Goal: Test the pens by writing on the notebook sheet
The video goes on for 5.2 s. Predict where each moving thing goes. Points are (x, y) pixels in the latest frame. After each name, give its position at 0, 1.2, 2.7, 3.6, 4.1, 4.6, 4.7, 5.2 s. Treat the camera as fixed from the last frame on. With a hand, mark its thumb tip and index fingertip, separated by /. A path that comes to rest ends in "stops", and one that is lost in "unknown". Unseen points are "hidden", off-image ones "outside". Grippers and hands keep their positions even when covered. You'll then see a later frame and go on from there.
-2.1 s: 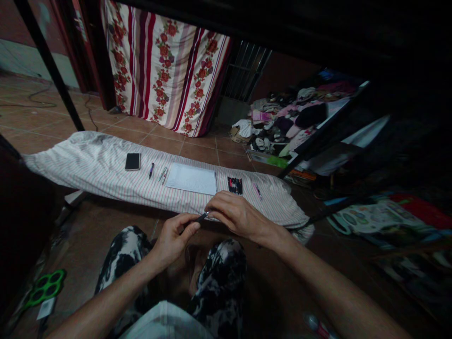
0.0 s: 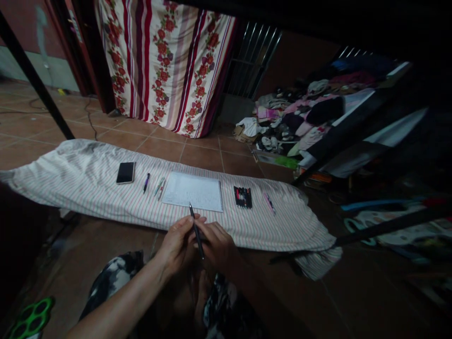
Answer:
black pen: (197, 233) (193, 182) (205, 193) (204, 194) (206, 195) (204, 194) (205, 193) (220, 186)
left hand: (198, 218)/(199, 218) (184, 210)/(188, 209) (190, 215)/(193, 211) stops
right hand: (199, 241)/(192, 221) (188, 185)/(190, 186) (197, 198)/(197, 201) (196, 199)/(194, 202) (196, 198)/(195, 201) (196, 199)/(195, 202) (196, 198)/(196, 201) (211, 191)/(213, 191)

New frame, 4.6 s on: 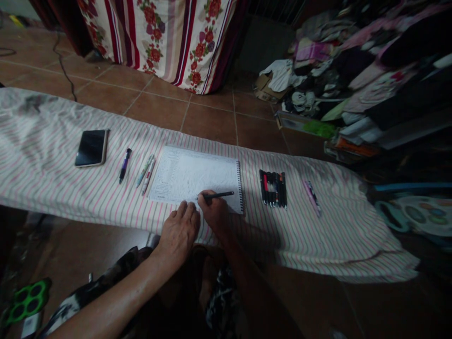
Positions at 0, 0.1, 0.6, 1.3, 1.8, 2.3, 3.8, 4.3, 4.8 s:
black pen: (217, 195) (219, 195) (245, 185) (339, 202) (322, 202) stops
purple pen: (124, 166) (124, 166) (124, 166) (124, 166) (124, 166) (124, 166) (122, 164) (178, 186) (193, 190)
left hand: (194, 222)/(198, 214) (194, 222)/(198, 214) (191, 221)/(199, 217) (188, 222)/(198, 215) (189, 222)/(198, 217) (190, 218)/(190, 219) (130, 190)/(137, 189) (172, 192)/(175, 191) (187, 197)/(191, 188)
right hand: (201, 195)/(199, 198) (202, 195)/(201, 198) (228, 187)/(230, 184) (338, 210)/(339, 211) (334, 208)/(332, 203) (257, 180)/(253, 174) (138, 168)/(138, 168) (185, 184)/(188, 176) (202, 182)/(204, 185)

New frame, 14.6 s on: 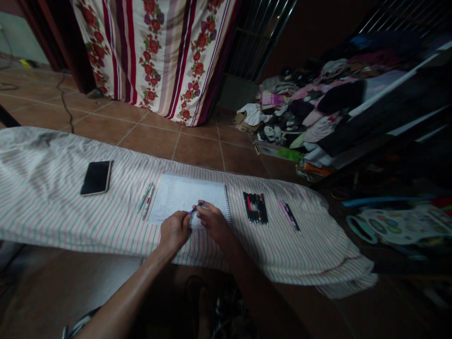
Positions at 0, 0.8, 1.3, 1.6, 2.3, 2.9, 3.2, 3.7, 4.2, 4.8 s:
purple pen: (191, 213) (189, 213) (187, 214) (188, 214) hidden hidden hidden hidden hidden (179, 214)
black pen grip section: hidden (198, 205) (199, 206) (199, 206) (206, 202) (211, 198) (210, 195) (207, 197) stops
right hand: (198, 207)/(198, 208) (201, 205)/(200, 203) (202, 204)/(201, 204) (202, 204)/(201, 203) (208, 200)/(209, 201) (210, 198)/(213, 196) (208, 197)/(209, 196) (208, 200)/(210, 196) (195, 207)/(195, 213) (206, 202)/(205, 206)

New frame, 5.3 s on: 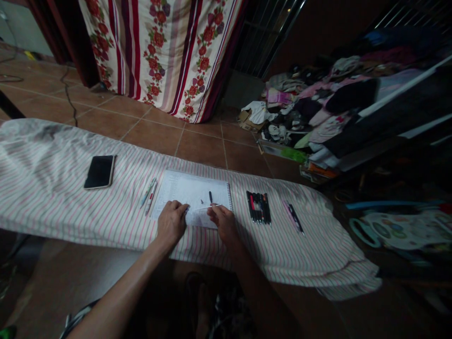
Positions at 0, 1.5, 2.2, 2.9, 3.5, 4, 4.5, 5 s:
purple pen: (185, 210) hidden hidden (190, 246) (190, 223) (186, 220) (180, 218) (184, 217)
thin pen ink refill: (208, 208) hidden hidden (206, 236) (211, 206) stops
right hand: (213, 206)/(211, 209) outside unknown

